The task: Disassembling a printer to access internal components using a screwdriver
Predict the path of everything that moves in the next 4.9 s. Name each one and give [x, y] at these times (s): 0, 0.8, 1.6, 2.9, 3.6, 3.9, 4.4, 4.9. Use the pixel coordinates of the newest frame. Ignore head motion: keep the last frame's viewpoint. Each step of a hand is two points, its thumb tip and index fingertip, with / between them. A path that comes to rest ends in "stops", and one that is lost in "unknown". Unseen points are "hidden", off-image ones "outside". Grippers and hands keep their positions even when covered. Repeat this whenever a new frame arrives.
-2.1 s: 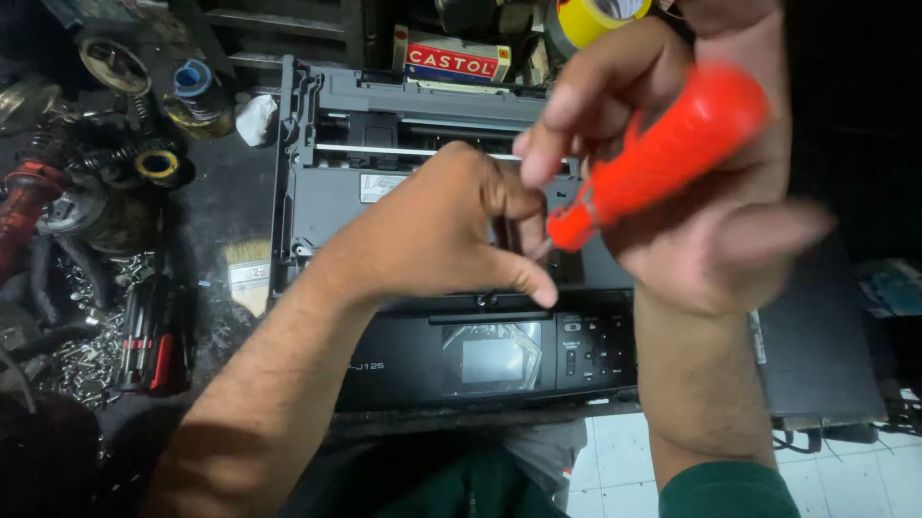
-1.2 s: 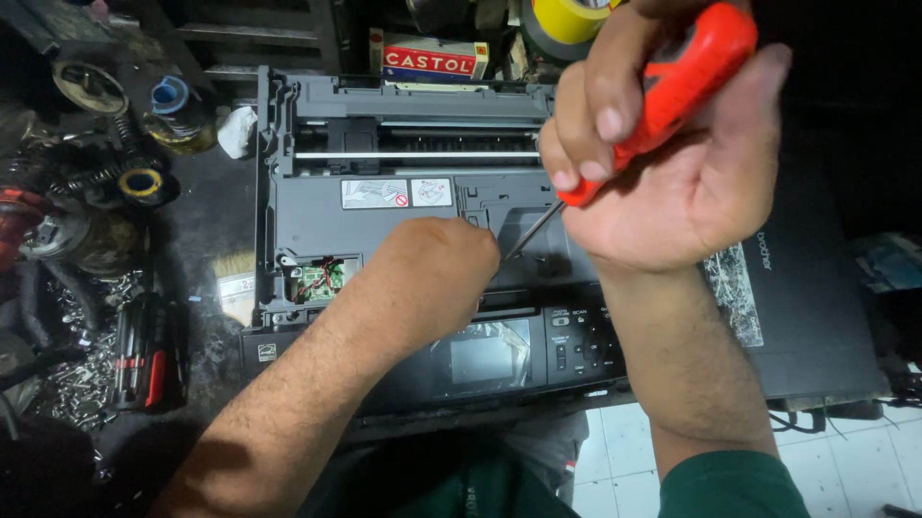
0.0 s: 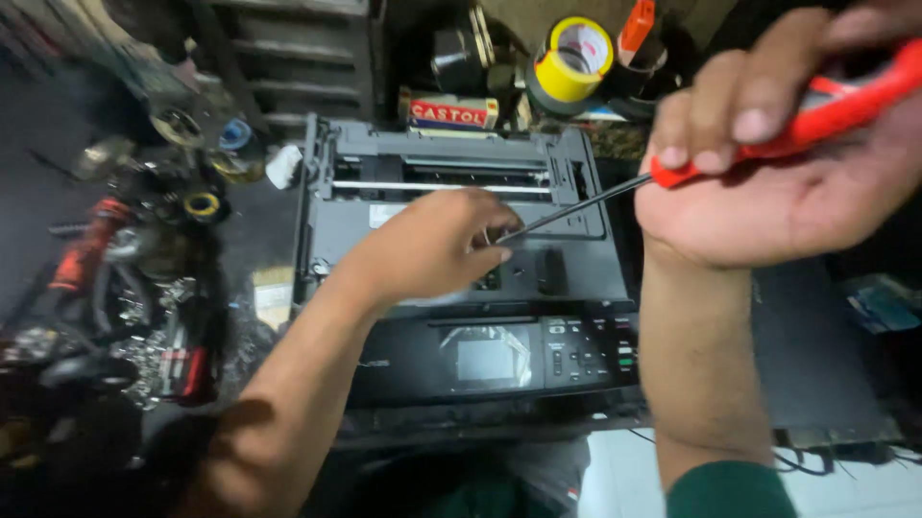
red-handled screwdriver: [735, 152] [108, 131] [124, 150] [144, 176] [153, 157] [142, 168] [172, 154] [210, 164]
left hand: [507, 255]/[513, 234] [303, 297]/[319, 303] [286, 300]/[310, 295] [295, 291]/[310, 275] [318, 278]/[302, 284] [299, 289]/[302, 281] [313, 309]/[316, 293] [319, 314]/[312, 311]
right hand: [909, 104]/[824, 43] [189, 64]/[170, 49] [118, 103]/[128, 101] [111, 68]/[70, 137] [124, 168]/[77, 41] [119, 105]/[28, 71] [177, 43]/[46, 45] [241, 40]/[185, 175]

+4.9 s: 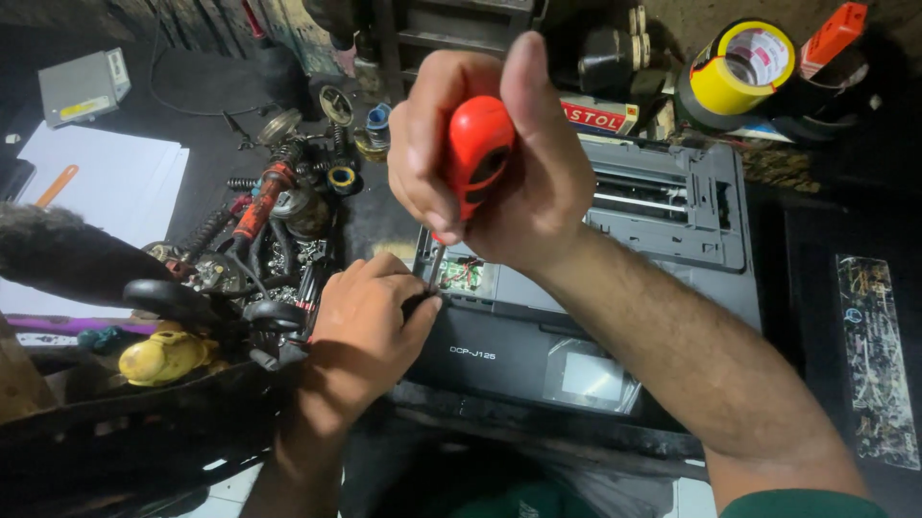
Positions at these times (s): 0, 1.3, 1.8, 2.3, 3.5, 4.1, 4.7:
red-handled screwdriver: [470, 170] outside outside outside [710, 456] stops
black printer control panel: [545, 371] [545, 371] [545, 371] [545, 371] [545, 371] [564, 369] [601, 345]
left hand: [439, 303]/[431, 297] [410, 278]/[406, 271] [405, 268]/[406, 261] [453, 286]/[457, 301] [480, 417]/[514, 303] [489, 420]/[514, 307] [494, 391]/[510, 283]
right hand: [526, 49]/[421, 172] outside outside outside [734, 441]/[783, 314] [695, 452]/[699, 337] [611, 437]/[620, 431]

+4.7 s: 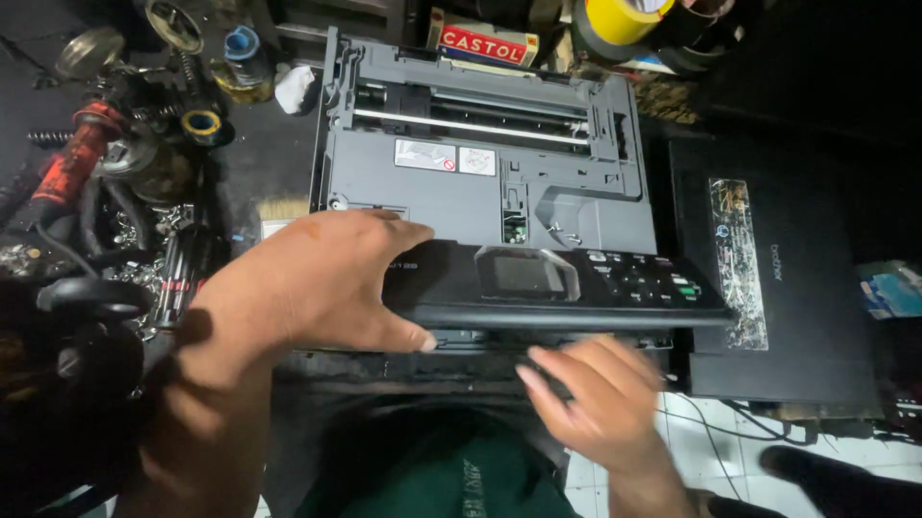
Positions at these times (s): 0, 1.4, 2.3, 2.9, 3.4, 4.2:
black printer control panel: [526, 283] [532, 270] [502, 274] [515, 270] [528, 263] [530, 256]
left hand: [425, 345]/[429, 229] [427, 313]/[376, 282] [429, 305]/[372, 272] [429, 300]/[372, 279] [432, 282]/[362, 259] [434, 276]/[387, 265]
right hand: [542, 370]/[550, 363] [510, 328]/[558, 359] [451, 310]/[449, 300] [463, 330]/[468, 331] [485, 288]/[522, 319] [481, 283]/[506, 298]

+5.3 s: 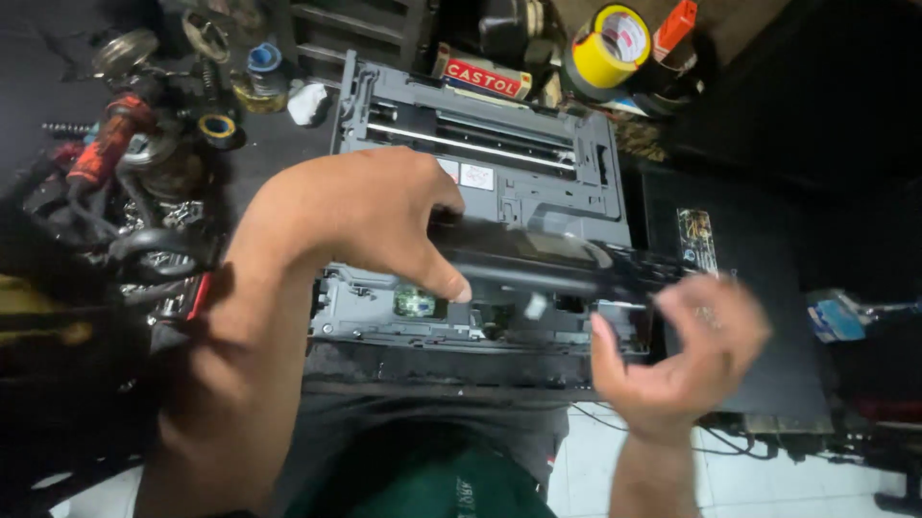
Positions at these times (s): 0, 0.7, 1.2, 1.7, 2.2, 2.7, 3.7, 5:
red-handled screwdriver: [606, 377] [606, 377] [606, 377] [606, 377] [606, 377] [606, 377] [817, 282] [884, 305]
black printer control panel: [555, 266] [852, 214] [756, 240] [749, 237] [797, 227] stops
left hand: [458, 298]/[422, 263] [480, 310]/[514, 170] [380, 307]/[371, 235] [349, 300]/[305, 214] [329, 297]/[319, 226] [321, 295]/[310, 225] [310, 305]/[302, 228] unknown
right hand: [600, 311]/[659, 296] [804, 342]/[905, 269] [739, 313]/[803, 269] [760, 303]/[822, 273] [729, 342]/[685, 271] [683, 346]/[652, 294] [731, 373]/[737, 366] outside/[897, 290]

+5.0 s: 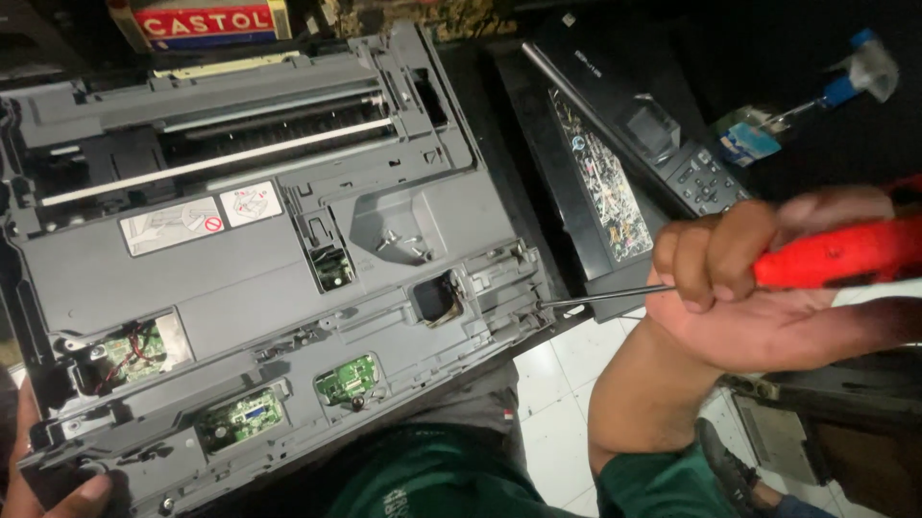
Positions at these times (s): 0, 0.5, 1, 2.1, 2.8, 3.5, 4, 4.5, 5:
red-handled screwdriver: [778, 269] [815, 320] [795, 326] [886, 307] [888, 339] [900, 504] [833, 377] [814, 361] [740, 198]
right hand: [913, 330]/[794, 229] [861, 350]/[809, 329] outside/[835, 252] [858, 333]/[867, 150] outside/[831, 211] outside/[880, 355] outside/[850, 283] outside/[840, 250] [799, 145]/[798, 182]

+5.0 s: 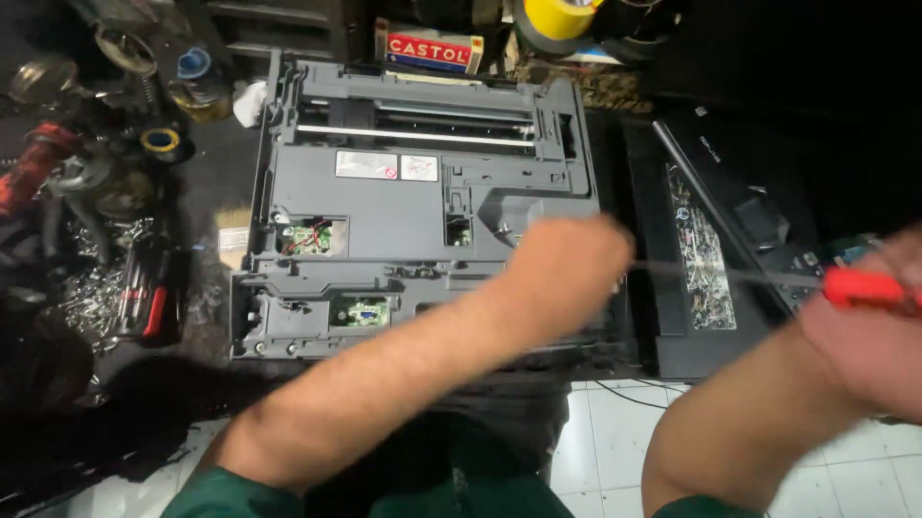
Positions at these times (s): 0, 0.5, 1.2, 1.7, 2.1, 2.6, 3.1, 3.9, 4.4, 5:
red-handled screwdriver: [836, 285] [721, 147] [387, 316] [156, 321] [78, 326] [32, 322] [658, 360] [496, 333] [408, 337] [413, 349]
left hand: [593, 274]/[600, 273] [539, 231]/[532, 213] [412, 354]/[415, 340] [261, 332]/[187, 349] [255, 357]/[278, 349] [293, 312]/[321, 301] [421, 406]/[443, 402] [423, 361]/[435, 386] [426, 361]/[445, 383] [424, 397]/[454, 399]
right hand: [912, 259]/[904, 292] outside/[805, 71] [460, 322]/[458, 252] [114, 306]/[225, 237] outside/[166, 270] outside/[117, 275] [762, 342]/[790, 395] [576, 351]/[599, 344] [483, 377]/[532, 427] [474, 303]/[415, 303]

